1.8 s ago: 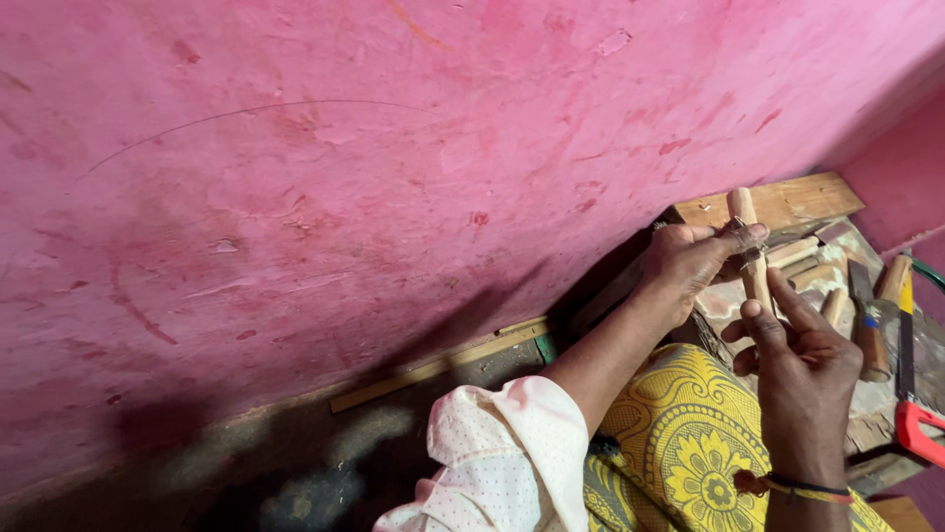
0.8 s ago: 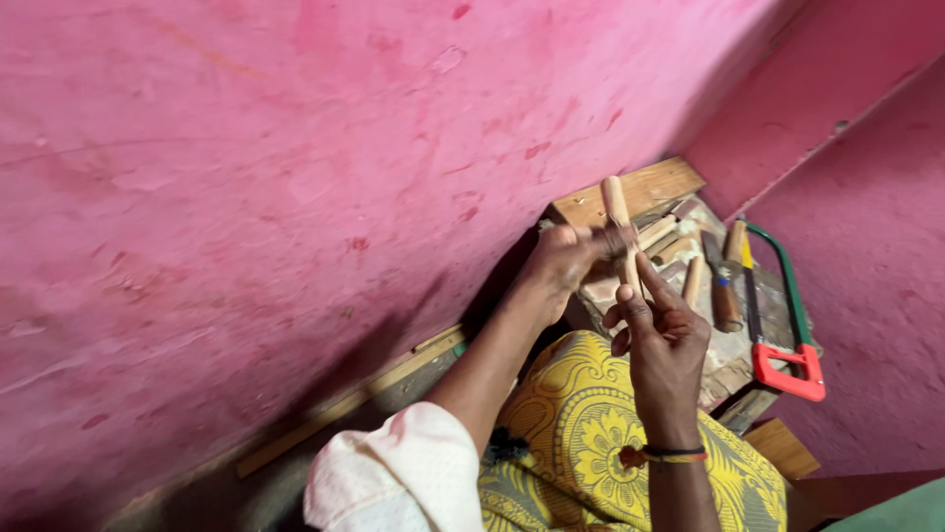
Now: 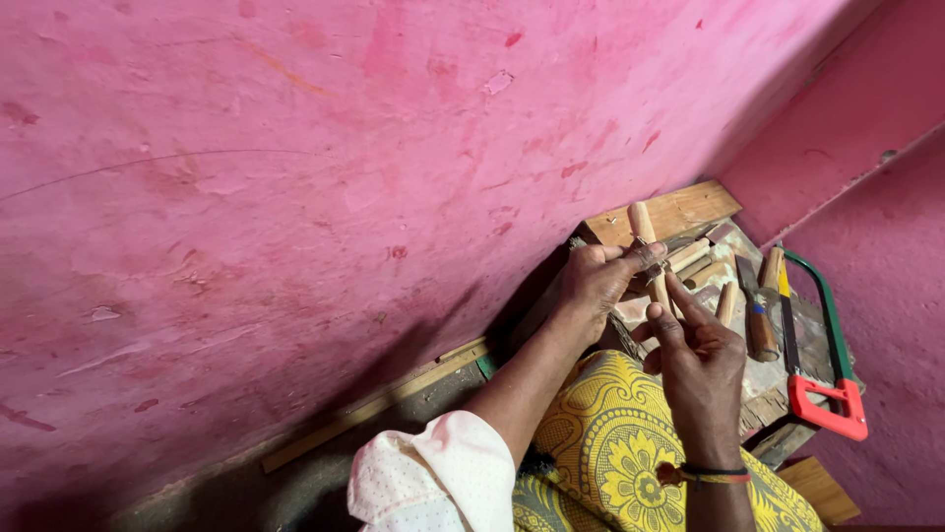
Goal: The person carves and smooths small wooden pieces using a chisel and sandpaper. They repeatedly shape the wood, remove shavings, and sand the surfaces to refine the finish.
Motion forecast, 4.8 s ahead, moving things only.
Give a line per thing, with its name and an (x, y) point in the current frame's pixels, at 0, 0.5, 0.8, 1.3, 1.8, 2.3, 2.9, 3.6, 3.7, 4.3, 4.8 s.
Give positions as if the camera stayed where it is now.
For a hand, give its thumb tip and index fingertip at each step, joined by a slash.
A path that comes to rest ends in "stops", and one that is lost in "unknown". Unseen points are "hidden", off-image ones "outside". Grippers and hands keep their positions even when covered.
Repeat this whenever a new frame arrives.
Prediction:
light wooden dowel: (651, 259) (664, 255) (676, 262) (652, 260) (647, 266) (649, 268) (646, 266) stops
small brown sandpaper piece: (648, 262) (660, 272) (668, 283) (649, 269) (644, 266) stops
left hand: (660, 251)/(655, 270) (663, 258)/(662, 274) (673, 268)/(668, 286) (658, 256)/(658, 273) (654, 254)/(653, 273) stops

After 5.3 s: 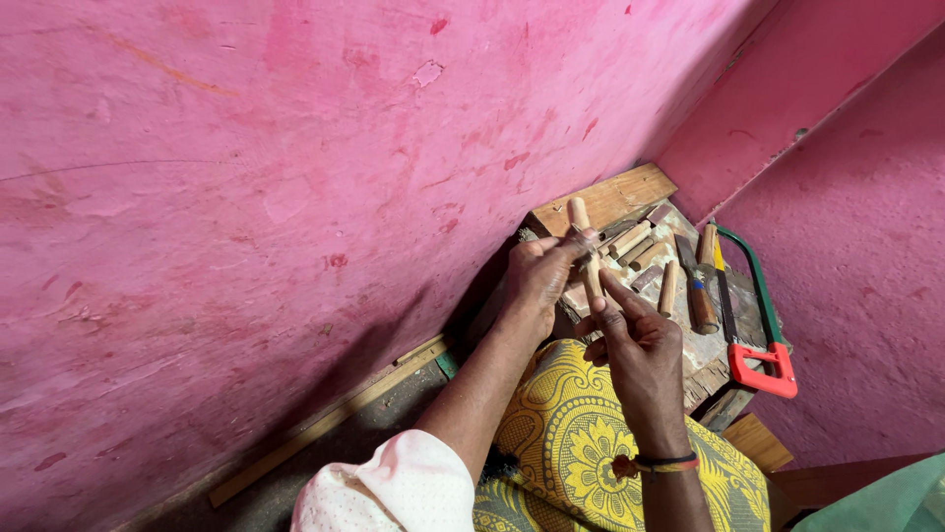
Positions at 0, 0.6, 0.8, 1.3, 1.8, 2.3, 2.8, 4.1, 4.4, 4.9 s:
light wooden dowel: (586, 253) (585, 251) (612, 241) (609, 240) (591, 257) (582, 256) (572, 257) (667, 251) stops
small brown sandpaper piece: (583, 247) (577, 241) (610, 274) (607, 266) (581, 260) (569, 247) (555, 234) (647, 275) (662, 266) (671, 263)
left hand: (592, 236)/(590, 251) (589, 227)/(588, 240) (614, 255)/(612, 271) (606, 247)/(607, 261) (595, 240)/(596, 254) (579, 229)/(580, 247) (566, 221)/(567, 242) (650, 261)/(644, 272) (666, 252)/(660, 263) (674, 246)/(669, 259)
right hand: (599, 302)/(599, 274) (603, 302)/(598, 274) (623, 293)/(618, 264) (617, 299)/(613, 271) (603, 309)/(603, 282) (596, 308)/(595, 281) (585, 309)/(583, 281) (674, 289)/(671, 272) stops

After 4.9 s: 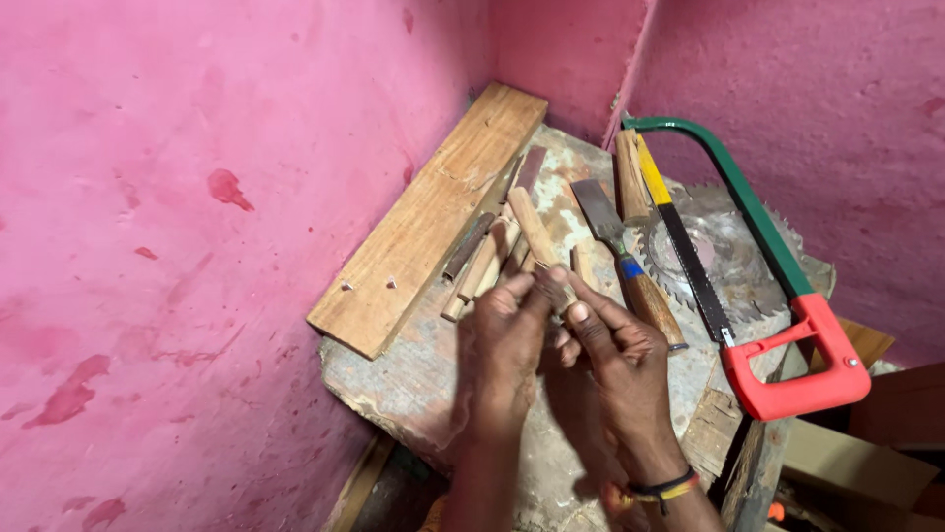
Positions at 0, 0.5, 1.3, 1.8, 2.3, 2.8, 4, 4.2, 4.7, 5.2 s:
light wooden dowel: (542, 251) (534, 283) (551, 265) (554, 263) (560, 265) (557, 282) (528, 303) (531, 323) (535, 354) (512, 347)
small brown sandpaper piece: (554, 290) (524, 277) (562, 300) (569, 301) (572, 301) (505, 280) (651, 314) (655, 306) (580, 327) (529, 367)
left hand: (539, 267)/(553, 276) (529, 267)/(539, 276) (562, 284)/(571, 297) (567, 282)/(581, 298) (567, 284)/(571, 297) (476, 263)/(495, 253) (532, 272)/(561, 286) (533, 285)/(559, 252) (550, 282)/(587, 288) (519, 276)/(550, 278)
right hand: (568, 323)/(562, 291) (562, 347)/(558, 310) (573, 331)/(572, 294) (582, 327)/(576, 292) (594, 330)/(584, 300) (599, 341)/(583, 304) (652, 316)/(647, 305) (651, 313)/(642, 295) (596, 350)/(580, 303) (522, 387)/(502, 346)

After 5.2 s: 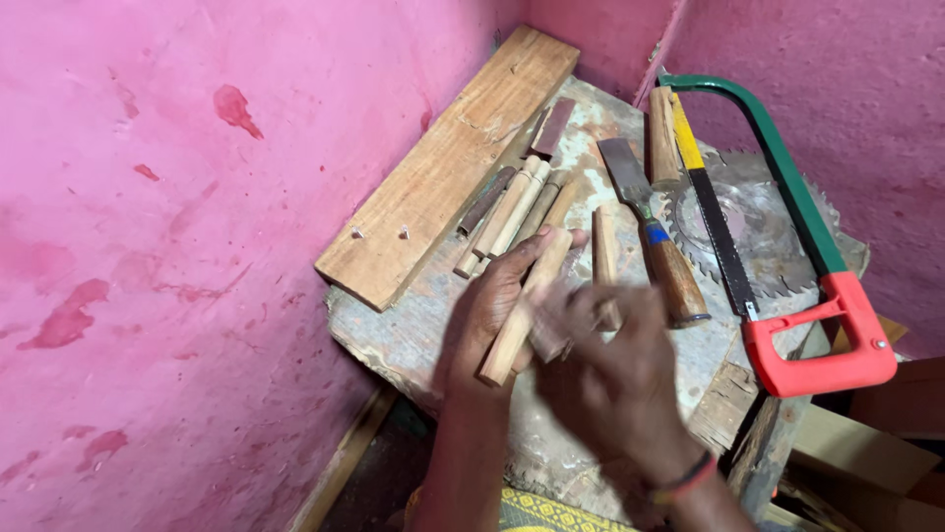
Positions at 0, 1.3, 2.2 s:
small brown sandpaper piece: (546, 325) (520, 348) (540, 314)
right hand: (536, 346)/(521, 301) (525, 359)/(505, 322) (541, 347)/(525, 315)

